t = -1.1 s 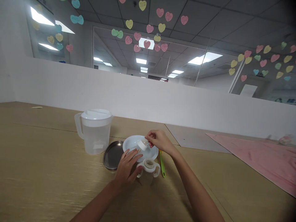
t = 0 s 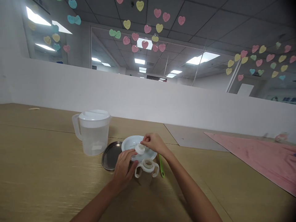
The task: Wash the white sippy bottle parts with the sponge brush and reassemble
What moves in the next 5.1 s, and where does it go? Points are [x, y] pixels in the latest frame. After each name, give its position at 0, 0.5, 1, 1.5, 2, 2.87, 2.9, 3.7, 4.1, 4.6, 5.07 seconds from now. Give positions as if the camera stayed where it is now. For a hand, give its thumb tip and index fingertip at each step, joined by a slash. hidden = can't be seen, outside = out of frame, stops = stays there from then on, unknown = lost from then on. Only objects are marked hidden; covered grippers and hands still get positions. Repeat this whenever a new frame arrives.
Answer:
white screw collar ring: [140, 149] [130, 156] [131, 158] [131, 161] [125, 152] [127, 152] [127, 152] [129, 152] [130, 150] stops
clear nipple with straw: [141, 146] [134, 153] [134, 153] [138, 155] [142, 145] [142, 152] [142, 152] [141, 153] [139, 154] [139, 151] [139, 151]
left hand: [136, 161]/[137, 154] [135, 159]/[131, 149] [136, 162]/[134, 153] [136, 165]/[134, 155] [131, 153]/[125, 144] [132, 156]/[132, 153] [132, 156]/[132, 152] [131, 155]/[132, 148] [132, 157]/[133, 154] [135, 164]/[139, 159] [138, 168]/[142, 161]
right hand: [141, 143]/[143, 143] [129, 161]/[131, 151] [133, 157]/[129, 154] [136, 158]/[131, 152] [140, 151]/[138, 143] [142, 157]/[141, 152] [142, 157]/[141, 152] [146, 152]/[140, 155] [146, 151]/[140, 153] [159, 134]/[154, 127] [169, 159]/[163, 156]

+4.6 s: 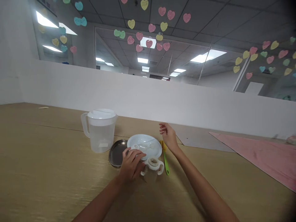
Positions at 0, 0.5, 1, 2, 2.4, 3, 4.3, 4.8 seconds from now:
left hand: [141, 161]/[145, 156] [144, 165]/[147, 159] [144, 163]/[146, 162] [143, 163]/[145, 163] [143, 162]/[145, 162] [144, 165]/[145, 165] [145, 168]/[150, 164] [147, 170]/[148, 163]
right hand: [164, 133]/[159, 126] [174, 158]/[168, 155] [168, 160]/[163, 161] stops

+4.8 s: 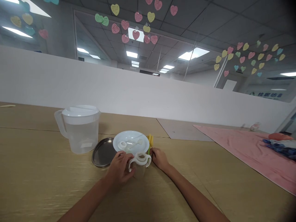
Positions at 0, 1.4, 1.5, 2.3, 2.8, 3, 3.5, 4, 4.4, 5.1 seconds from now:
left hand: [133, 166]/[134, 159] [136, 166]/[134, 164] [136, 166]/[134, 165] [136, 167]/[133, 169] [136, 165]/[133, 168] [136, 166]/[133, 167] [137, 165]/[131, 170] stops

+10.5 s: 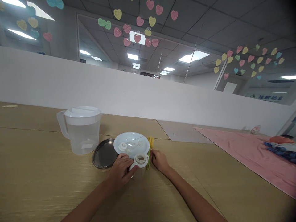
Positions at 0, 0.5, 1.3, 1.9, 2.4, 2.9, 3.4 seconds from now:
translucent lidded water pitcher: [83, 130] [83, 130] [83, 130] hidden hidden hidden [105, 129]
left hand: [136, 165]/[130, 173] [137, 166]/[130, 173] [114, 147]/[112, 145] unknown

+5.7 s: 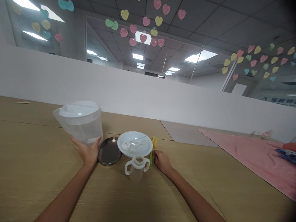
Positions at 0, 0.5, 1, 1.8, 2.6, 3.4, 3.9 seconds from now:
clear nipple with straw: [134, 146] [134, 146] [134, 146] hidden hidden [126, 142] [121, 134]
yellow sponge brush with green handle: [153, 152] [153, 152] [153, 152] [156, 152] [148, 145] [146, 147] [146, 147]
right hand: [158, 157]/[153, 157] [158, 157]/[153, 157] [157, 157]/[153, 158] [154, 155]/[153, 159] [156, 156]/[151, 148] stops

